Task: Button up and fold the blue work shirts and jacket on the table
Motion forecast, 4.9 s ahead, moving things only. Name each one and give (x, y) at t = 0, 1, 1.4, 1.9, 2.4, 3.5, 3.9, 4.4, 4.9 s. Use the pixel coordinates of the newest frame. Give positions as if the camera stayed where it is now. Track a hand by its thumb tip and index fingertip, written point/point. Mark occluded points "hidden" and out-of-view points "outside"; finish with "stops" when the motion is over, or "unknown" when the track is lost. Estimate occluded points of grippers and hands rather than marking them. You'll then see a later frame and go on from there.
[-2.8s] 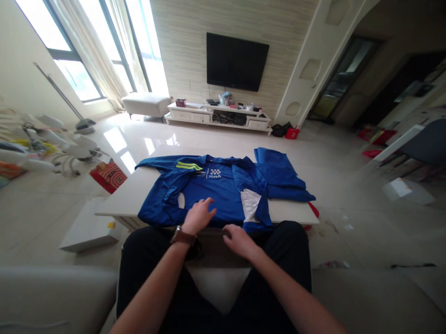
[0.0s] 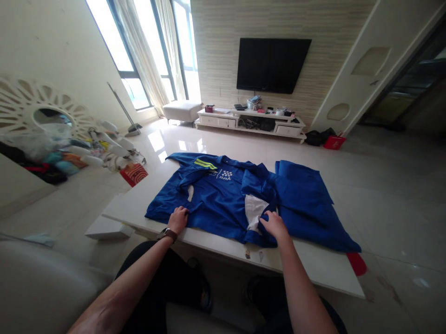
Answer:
blue work jacket with yellow stripes: (216, 197) (215, 199) (213, 195) (214, 199) (210, 201) (206, 198) (207, 200) stops
left hand: (187, 214)/(189, 213) (197, 243)/(197, 223) (196, 243)/(197, 223) (195, 231)/(198, 231) (196, 240)/(200, 237) (190, 239)/(200, 235) (195, 243)/(202, 240) (207, 243)/(210, 246) (202, 244)/(207, 242)
right hand: (261, 217)/(263, 215) (272, 211)/(270, 212) (223, 233)/(223, 235) (285, 203)/(285, 205) (241, 203)/(241, 206) (219, 228)/(217, 228) (217, 231)/(215, 231) (216, 234)/(213, 234) (216, 235)/(213, 235)

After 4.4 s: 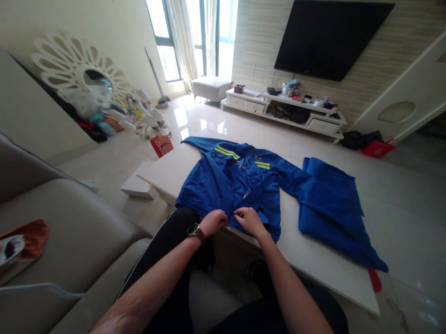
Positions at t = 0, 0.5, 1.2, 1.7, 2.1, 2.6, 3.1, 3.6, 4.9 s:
left hand: (225, 221)/(227, 225) (220, 221)/(225, 221) (230, 218)/(233, 222) (230, 216)/(234, 220) (230, 214)/(233, 214) (226, 217)/(231, 216) stops

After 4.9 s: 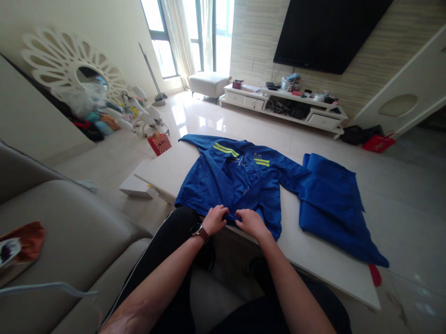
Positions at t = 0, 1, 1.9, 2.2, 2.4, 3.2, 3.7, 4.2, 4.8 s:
blue work jacket with yellow stripes: (233, 183) (232, 188) (229, 195) (226, 192) (226, 190) (226, 194) (225, 192) stops
left hand: (224, 220)/(229, 216) (203, 220)/(212, 217) (226, 183)/(222, 174) (223, 185)/(229, 185) (227, 189)/(231, 191) (224, 189)/(227, 190) (227, 194)/(231, 196) (227, 196)/(230, 199) (230, 192)/(232, 194)
right hand: (237, 221)/(235, 218) (252, 223)/(250, 211) (253, 208)/(252, 207) (254, 183)/(254, 185) (246, 165)/(249, 166) (283, 157)/(286, 158) (252, 152)/(253, 153) (234, 156)/(233, 157) (235, 159)/(235, 159)

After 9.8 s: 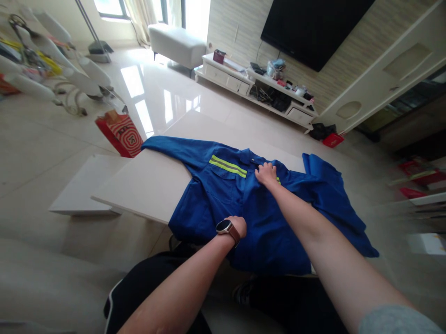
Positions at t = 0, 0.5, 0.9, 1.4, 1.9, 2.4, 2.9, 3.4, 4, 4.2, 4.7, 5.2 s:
left hand: (241, 229)/(240, 228) (240, 224)/(241, 227) (242, 226)/(242, 230) (245, 228)/(243, 232) (248, 229)/(245, 232) (249, 230)/(245, 234) (241, 222)/(242, 226) (243, 221)/(243, 225) stops
right hand: (256, 170)/(257, 168) (247, 171)/(249, 169) (252, 175)/(246, 174) (249, 171)/(248, 169) (251, 171)/(250, 171) (251, 171)/(250, 171) (252, 171)/(251, 170) (252, 173)/(248, 172) (247, 171)/(246, 171) stops

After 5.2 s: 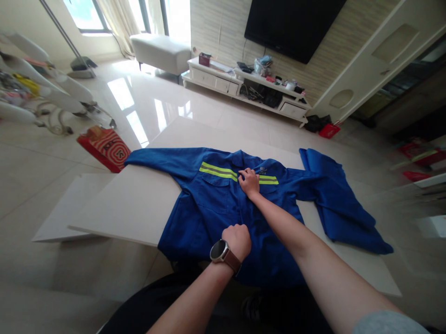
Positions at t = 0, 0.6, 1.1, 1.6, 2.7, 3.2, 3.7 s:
left hand: (243, 232)/(243, 237) (246, 232)/(244, 237) (250, 234)/(245, 237) stops

